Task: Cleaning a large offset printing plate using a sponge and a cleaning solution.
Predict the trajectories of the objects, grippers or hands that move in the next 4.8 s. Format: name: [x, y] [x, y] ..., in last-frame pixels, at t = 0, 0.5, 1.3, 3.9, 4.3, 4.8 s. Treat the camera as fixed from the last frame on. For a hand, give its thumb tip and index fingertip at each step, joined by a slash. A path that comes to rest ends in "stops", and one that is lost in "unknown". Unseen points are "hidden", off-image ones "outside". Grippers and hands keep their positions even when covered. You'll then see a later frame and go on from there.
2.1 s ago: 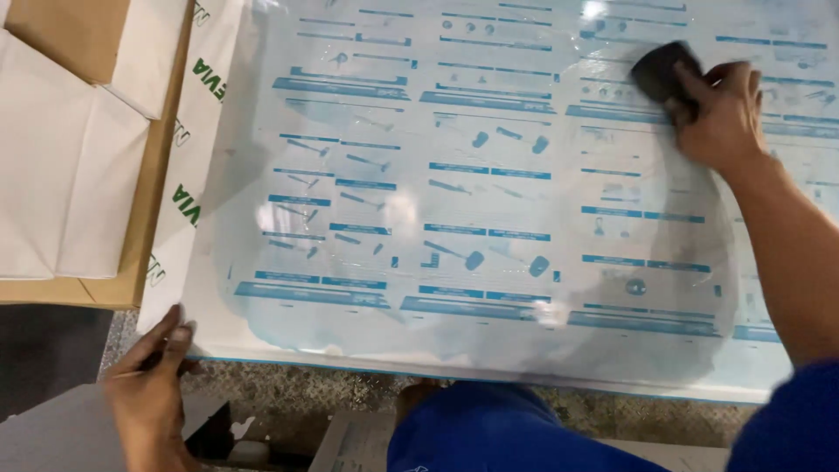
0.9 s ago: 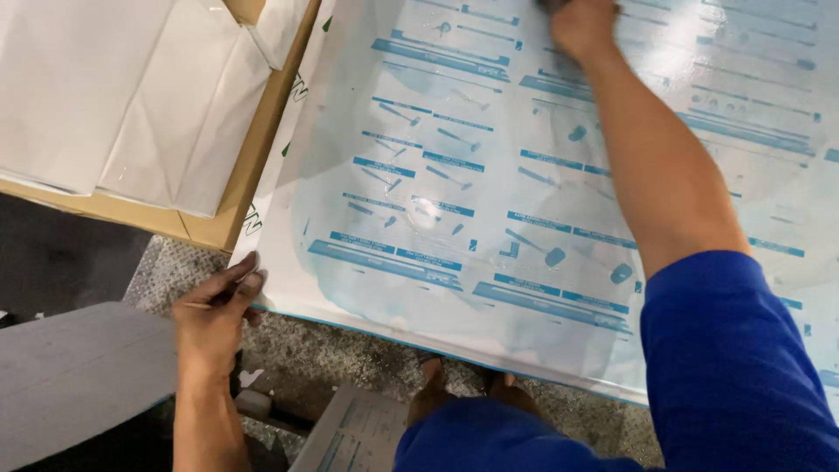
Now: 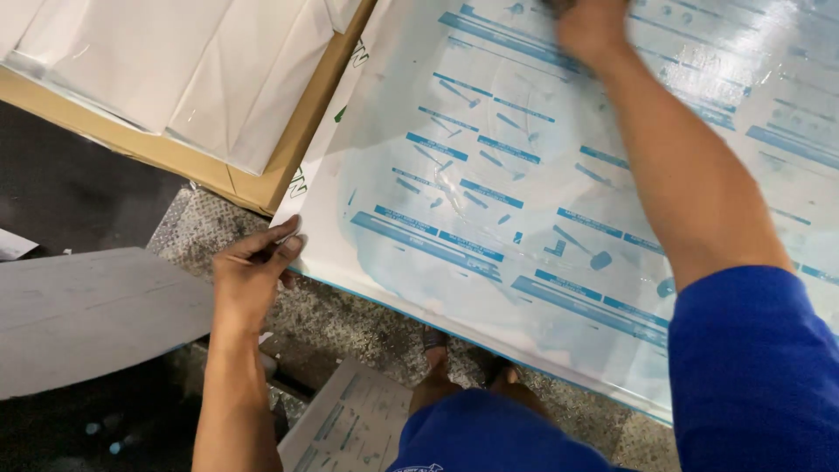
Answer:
black sponge: [556, 5] [515, 164] [537, 180] [748, 316] [564, 125] [424, 112]
large offset printing plate with blue print: [701, 168] [703, 164] [707, 164] hidden [568, 201] [442, 213]
right hand: [563, 7]/[563, 6] [558, 178]/[514, 161] [577, 206]/[536, 180] [738, 366]/[753, 320] [577, 170]/[577, 136] [445, 148]/[429, 117]

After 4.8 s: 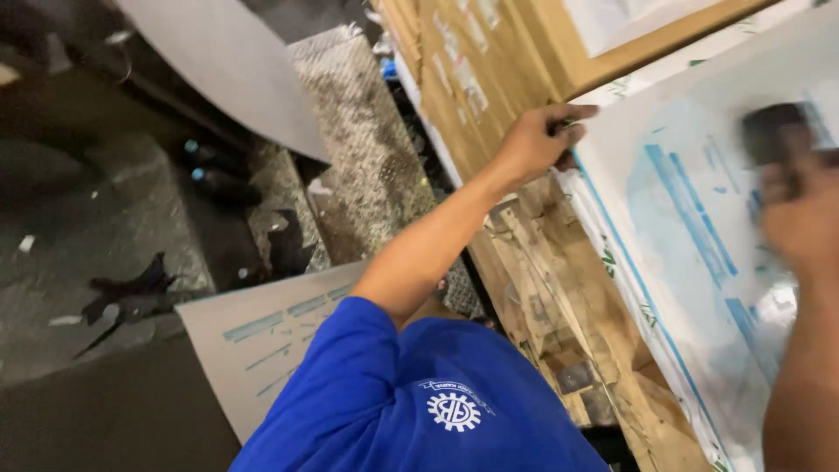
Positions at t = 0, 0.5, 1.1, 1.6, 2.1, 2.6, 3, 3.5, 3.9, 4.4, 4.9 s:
black sponge: [776, 134] [777, 103] [834, 105] outside [776, 286] [823, 234] outside [722, 115] [636, 143] [679, 132] [703, 109]
large offset printing plate with blue print: [734, 223] outside outside outside outside outside outside outside outside outside outside
left hand: [581, 131]/[594, 113] [588, 125]/[597, 111] [587, 123]/[596, 110] [591, 121]/[599, 107] [593, 119]/[599, 103] [595, 117]/[602, 101] [595, 121]/[603, 107] stops
right hand: [757, 176]/[772, 141] [765, 150]/[778, 113] [819, 155]/[819, 113] outside [790, 329]/[794, 287] [817, 290]/[835, 247] outside [735, 153]/[729, 117] [659, 174]/[651, 133] [694, 177]/[691, 136] [710, 174]/[713, 140]

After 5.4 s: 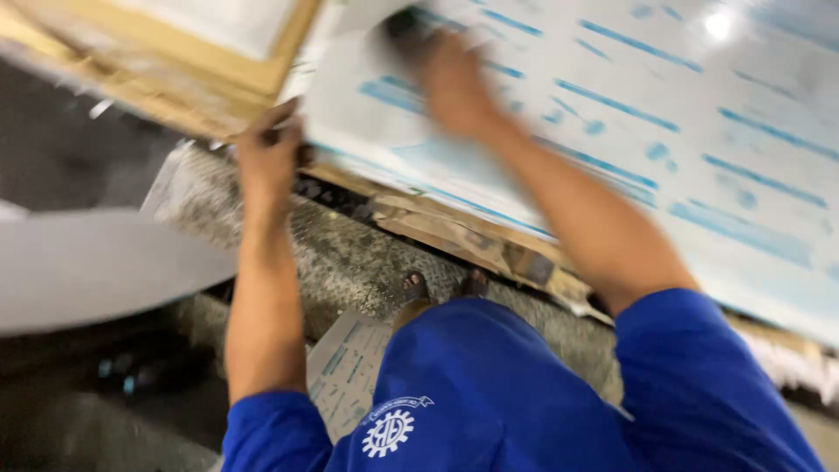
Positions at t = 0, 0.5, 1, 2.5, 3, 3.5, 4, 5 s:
black sponge: [408, 34] outside [563, 220] [722, 319] [601, 195] [686, 58] outside hidden
large offset printing plate with blue print: [655, 72] [672, 149] [641, 145] [630, 178] [641, 112] [661, 64] [643, 66] [711, 19]
left hand: [295, 124]/[291, 102] [304, 135]/[300, 118] [287, 139]/[287, 122] [294, 159]/[290, 139] [283, 145]/[279, 122] [267, 145]/[263, 128] [258, 143]/[260, 131] [305, 152]/[300, 131]
right hand: [421, 88]/[408, 68] outside [562, 259]/[565, 214] [741, 353]/[719, 316] [632, 228]/[634, 186] [689, 108]/[708, 70] [807, 42]/outside outside

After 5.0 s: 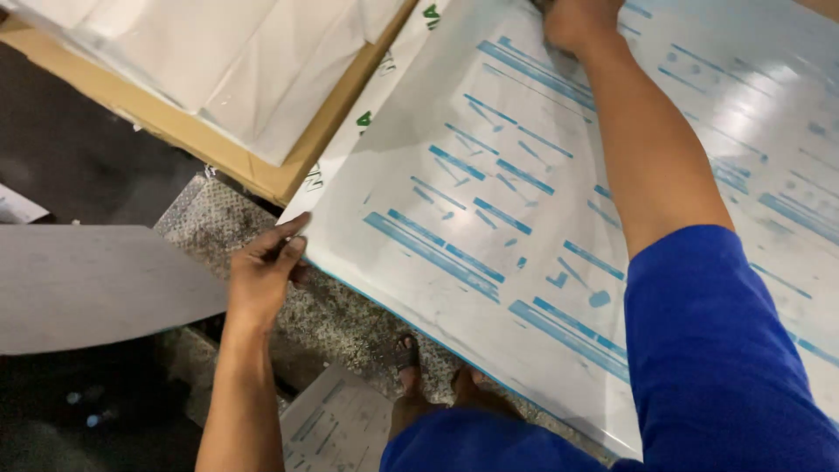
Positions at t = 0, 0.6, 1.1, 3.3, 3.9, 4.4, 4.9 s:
black sponge: hidden [398, 106] [457, 59] hidden outside [743, 50] outside
large offset printing plate with blue print: [721, 199] [696, 200] [701, 201] [737, 203] [705, 220] [706, 216] [730, 215]
left hand: [304, 241]/[305, 219] [301, 234]/[304, 214] [303, 236]/[309, 217] [368, 105]/[387, 113] [361, 103]/[377, 112] [367, 101]/[379, 110] [374, 100]/[392, 109]
right hand: [538, 3]/[530, 3] [422, 139]/[401, 108] [468, 95]/[456, 55] unknown

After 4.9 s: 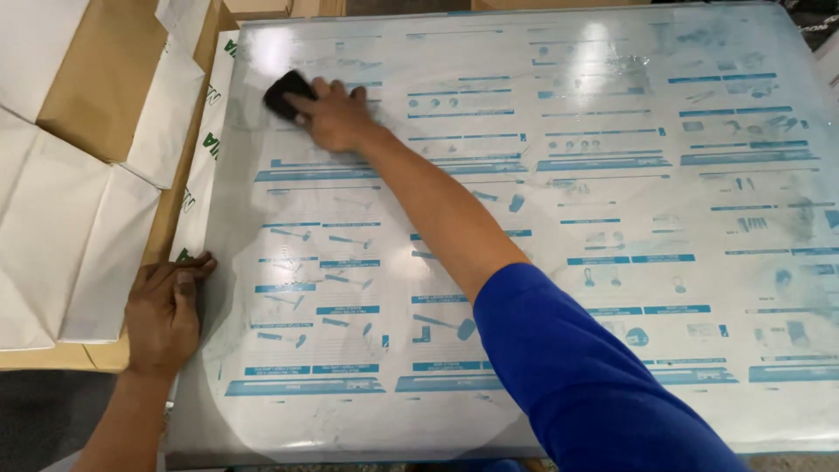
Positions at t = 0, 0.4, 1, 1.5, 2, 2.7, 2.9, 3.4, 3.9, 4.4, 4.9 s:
black sponge: [290, 96] [405, 15] [635, 17] [642, 31] [412, 102] [605, 137] [538, 105] [694, 157] [672, 217] [583, 270] [481, 352]
large offset printing plate with blue print: [534, 184] [526, 182] [537, 185] [535, 182] [532, 176] [538, 187] [550, 190] [530, 201] [530, 206] [531, 209] [528, 213]
right hand: [314, 111]/[301, 86] [386, 50]/[405, 16] [608, 46]/[634, 4] [608, 60]/[627, 25] [431, 129]/[410, 102] [612, 171]/[597, 138] [540, 146]/[544, 107] [667, 185]/[682, 149] [656, 257]/[659, 211] [596, 319]/[585, 271] [520, 401]/[497, 351]

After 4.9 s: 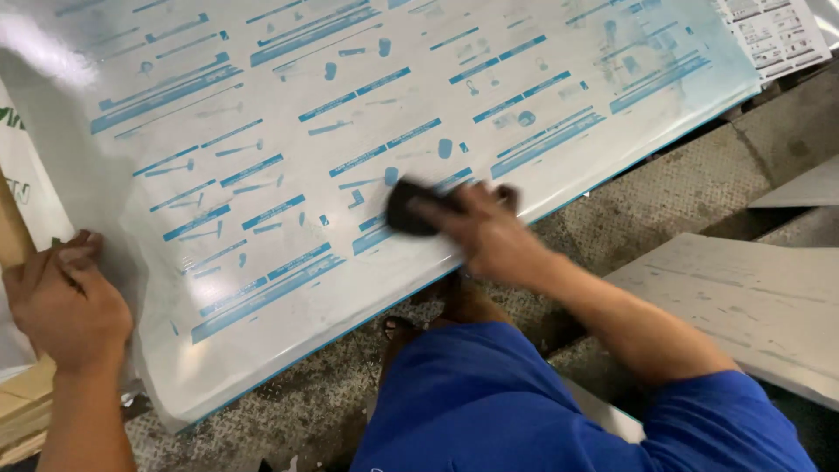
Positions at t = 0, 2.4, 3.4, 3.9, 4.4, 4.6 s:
black sponge: [417, 208] [326, 220] hidden hidden [85, 161] [279, 178]
large offset printing plate with blue print: [404, 72] [353, 110] [281, 87] [279, 85] [314, 71] [336, 63]
left hand: [68, 273]/[103, 260] [238, 411]/[257, 399] [269, 408]/[288, 394] [252, 408]/[270, 392] [217, 415]/[242, 397] [216, 411]/[238, 392]
right hand: [465, 232]/[429, 199] [370, 256]/[329, 227] unknown

